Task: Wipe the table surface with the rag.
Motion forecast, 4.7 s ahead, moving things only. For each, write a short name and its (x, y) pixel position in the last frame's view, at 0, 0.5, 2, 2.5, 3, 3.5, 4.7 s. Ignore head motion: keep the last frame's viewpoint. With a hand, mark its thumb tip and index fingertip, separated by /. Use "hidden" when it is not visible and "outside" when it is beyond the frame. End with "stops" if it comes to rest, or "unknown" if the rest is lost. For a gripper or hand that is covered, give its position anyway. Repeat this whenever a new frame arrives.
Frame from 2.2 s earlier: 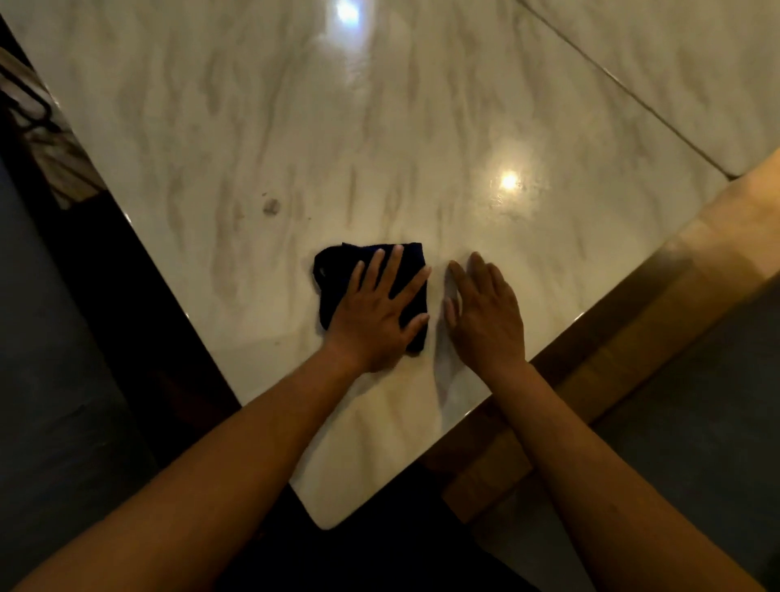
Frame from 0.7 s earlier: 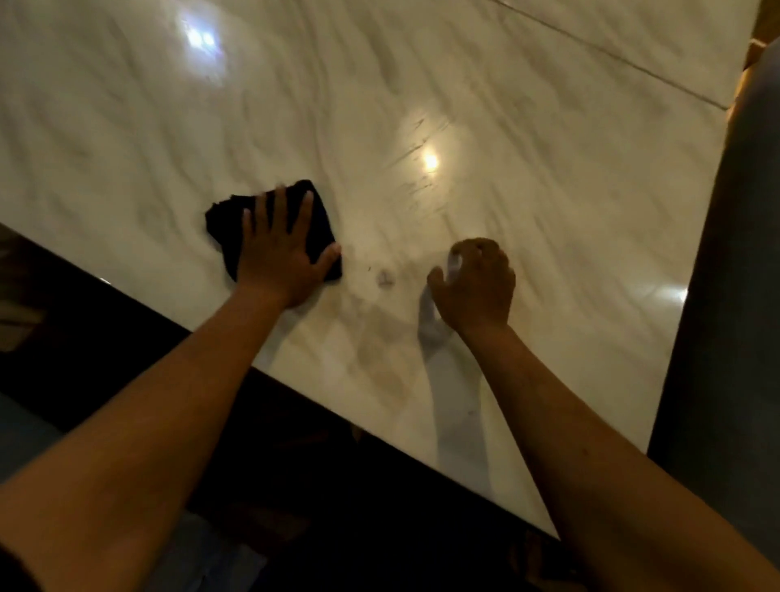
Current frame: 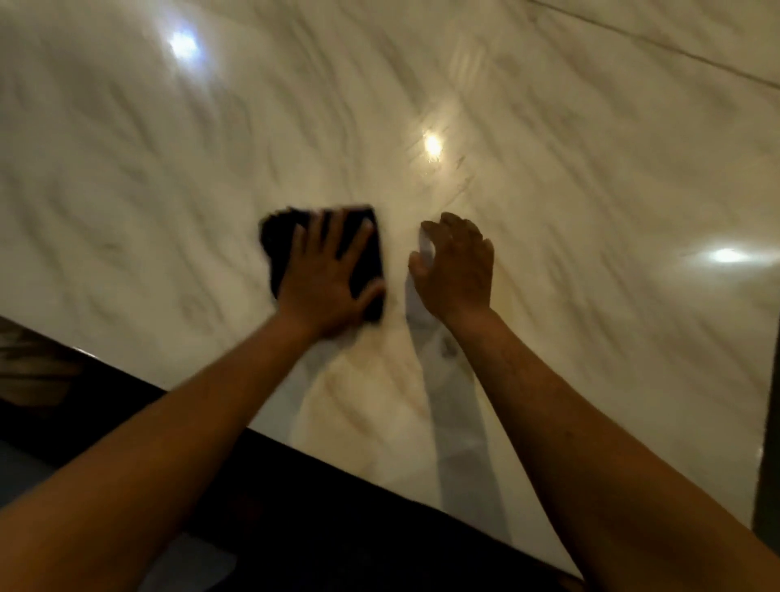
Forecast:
dark blue rag: (323, 262) (259, 177) outside outside outside outside outside
left hand: (380, 279)/(363, 225) (308, 192)/(298, 147) (25, 210)/(16, 164) outside outside outside outside
right hand: (417, 254)/(428, 225) (367, 223)/(377, 198) (69, 160)/(67, 145) outside outside outside outside

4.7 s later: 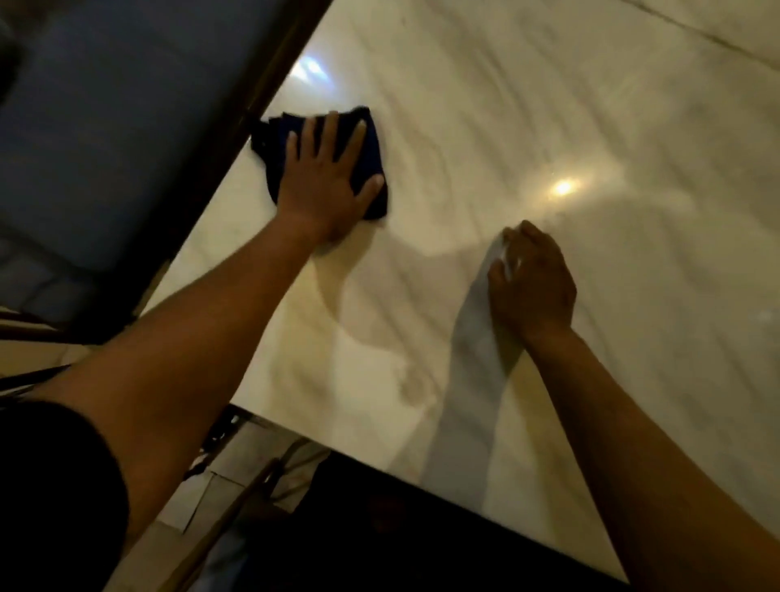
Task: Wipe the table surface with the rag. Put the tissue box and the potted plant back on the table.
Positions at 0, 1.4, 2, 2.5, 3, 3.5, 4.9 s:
dark blue rag: (322, 164) (502, 490) (504, 511) outside outside outside outside
left hand: (377, 178)/(357, 124) (574, 522)/(550, 456) (466, 494)/(465, 427) outside unknown
right hand: (500, 260)/(512, 231) (618, 488)/(608, 468) (486, 499)/(479, 489) outside unknown

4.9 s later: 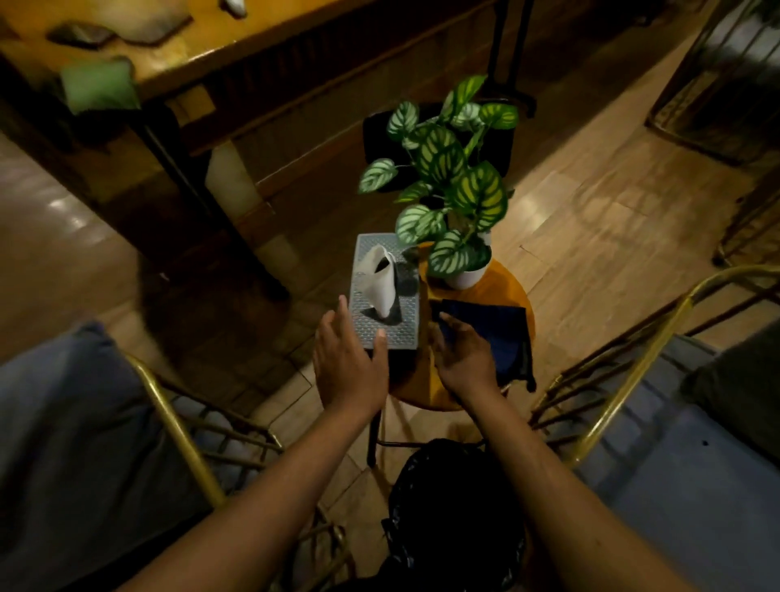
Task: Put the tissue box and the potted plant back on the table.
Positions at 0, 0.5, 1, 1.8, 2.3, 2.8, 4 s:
gray tissue box: (385, 299) (361, 324) (298, 560) hidden hidden hidden hidden
left hand: (380, 330)/(343, 298) (344, 352)/(347, 342) (277, 576)/(301, 535) unknown
right hand: (431, 324)/(441, 316) (377, 355)/(382, 345) (326, 581)/(369, 552) unknown

